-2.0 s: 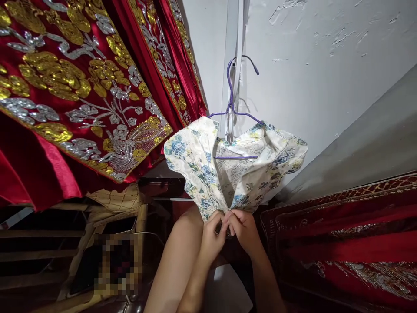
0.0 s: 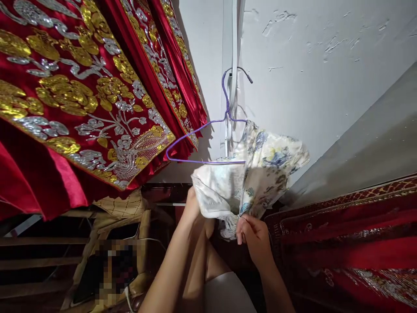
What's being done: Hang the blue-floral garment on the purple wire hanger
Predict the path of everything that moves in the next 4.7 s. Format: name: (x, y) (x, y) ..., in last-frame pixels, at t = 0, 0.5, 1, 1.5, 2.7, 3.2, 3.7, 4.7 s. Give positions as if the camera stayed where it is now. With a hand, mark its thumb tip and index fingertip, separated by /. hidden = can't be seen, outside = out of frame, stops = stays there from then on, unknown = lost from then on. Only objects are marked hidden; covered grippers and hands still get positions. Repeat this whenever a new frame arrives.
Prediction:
white garment with blue floral print: (246, 178) (232, 242) (223, 205) (227, 184) (246, 184) (185, 268) (223, 174) (216, 177)
purple wire hanger: (225, 135) (225, 135) (225, 135) (225, 135) (225, 121) (129, 197) (260, 127) (227, 126)
left hand: (209, 185)/(208, 186) (249, 218)/(253, 213) (195, 205)/(189, 211) (190, 153)/(191, 152) (176, 134)/(183, 141) (162, 140)/(189, 162) (175, 167)/(197, 169) unknown
right hand: (238, 223)/(239, 239) (256, 209)/(228, 219) (244, 158)/(238, 151) (251, 168)/(248, 165) (332, 136)/(299, 132) (217, 213)/(207, 172) (277, 167)/(294, 140) (229, 209)/(230, 227)

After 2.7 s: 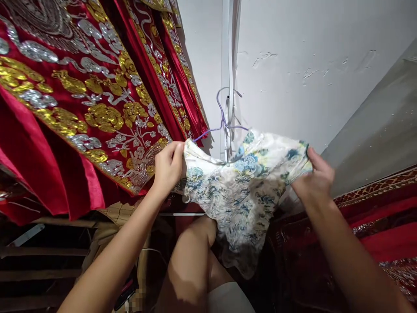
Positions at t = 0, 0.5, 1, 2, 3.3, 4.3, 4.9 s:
white garment with blue floral print: (244, 187) (194, 261) (224, 179) (218, 183) (232, 175) (234, 203) (241, 217)
purple wire hanger: (225, 135) (149, 197) (254, 138) (227, 138) stops
left hand: (183, 146)/(189, 151) (174, 150)/(195, 169) (182, 174)/(200, 176) unknown
right hand: (314, 144)/(288, 142) (220, 215)/(210, 177) (272, 173)/(285, 148) (231, 212)/(232, 229) (241, 161)/(241, 174) (231, 219)/(233, 234) (244, 194)/(244, 190)

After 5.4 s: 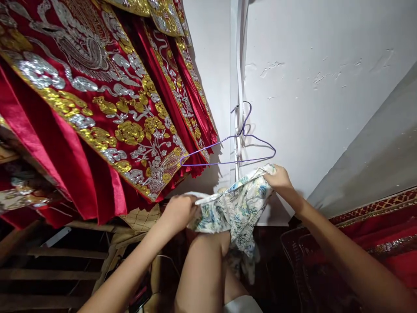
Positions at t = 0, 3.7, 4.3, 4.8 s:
white garment with blue floral print: (236, 209) (226, 204) (241, 188) (249, 189)
right hand: (261, 173)/(262, 172) (242, 234)/(242, 251) (244, 215)/(248, 230) (247, 170)/(248, 179)

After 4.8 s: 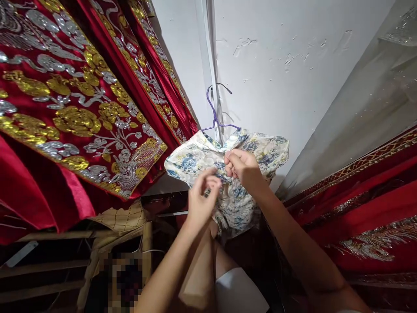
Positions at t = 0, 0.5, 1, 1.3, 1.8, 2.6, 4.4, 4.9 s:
white garment with blue floral print: (228, 174) (206, 170) (231, 186) (227, 213) (243, 227) (220, 196) (242, 170) (175, 240)
purple wire hanger: (218, 130) (218, 130) (218, 130) (218, 130) (218, 130) (218, 130) (184, 124) (167, 181)
left hand: (221, 184)/(217, 173) (139, 145)/(146, 151) (196, 182)/(198, 188) (223, 196)/(228, 186) (224, 226)/(226, 199) (168, 190)/(175, 186) (187, 142)/(186, 152) (199, 147)/(205, 165)
right hand: (224, 155)/(226, 164) (219, 182)/(225, 192) (237, 204)/(236, 214) (226, 191)/(211, 206) (240, 213)/(236, 201) (244, 161)/(237, 161) (325, 123)/(248, 128) (219, 195)/(210, 166)

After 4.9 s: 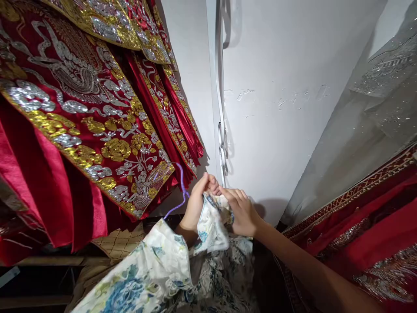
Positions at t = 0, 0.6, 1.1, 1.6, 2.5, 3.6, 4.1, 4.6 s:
white garment with blue floral print: (182, 265) (213, 194) (220, 197) (217, 199) (228, 193) (225, 189) (241, 244) (242, 224)
purple wire hanger: (182, 202) (223, 154) (228, 162) stops
left hand: (209, 171)/(213, 187) (217, 221)/(212, 213) (212, 236)/(207, 226) (224, 248)/(217, 237) (233, 242)/(234, 253) (162, 185)/(165, 189) (238, 215)/(240, 220) (221, 251)/(221, 247)
right hand: (224, 218)/(217, 188) (247, 185)/(245, 157) (220, 247)/(222, 249) (232, 243)/(238, 259) (239, 195)/(241, 205) (238, 223)/(242, 236) (247, 211)/(235, 229) (241, 191)/(235, 181)

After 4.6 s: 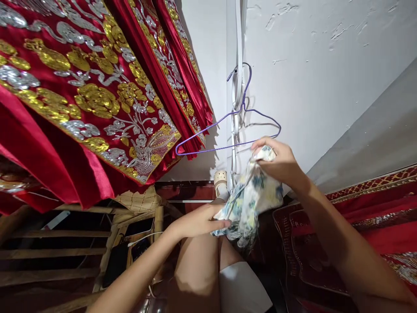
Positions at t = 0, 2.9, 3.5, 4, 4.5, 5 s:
white garment with blue floral print: (251, 198) (227, 173) (216, 177) (214, 175) (228, 168) (233, 162)
purple wire hanger: (235, 124) (240, 100) (237, 124) stops
right hand: (254, 164)/(248, 152) (242, 244)/(234, 234) (240, 212)/(241, 225) (232, 207)/(234, 214) (240, 210)/(245, 223) (238, 212)/(242, 223)

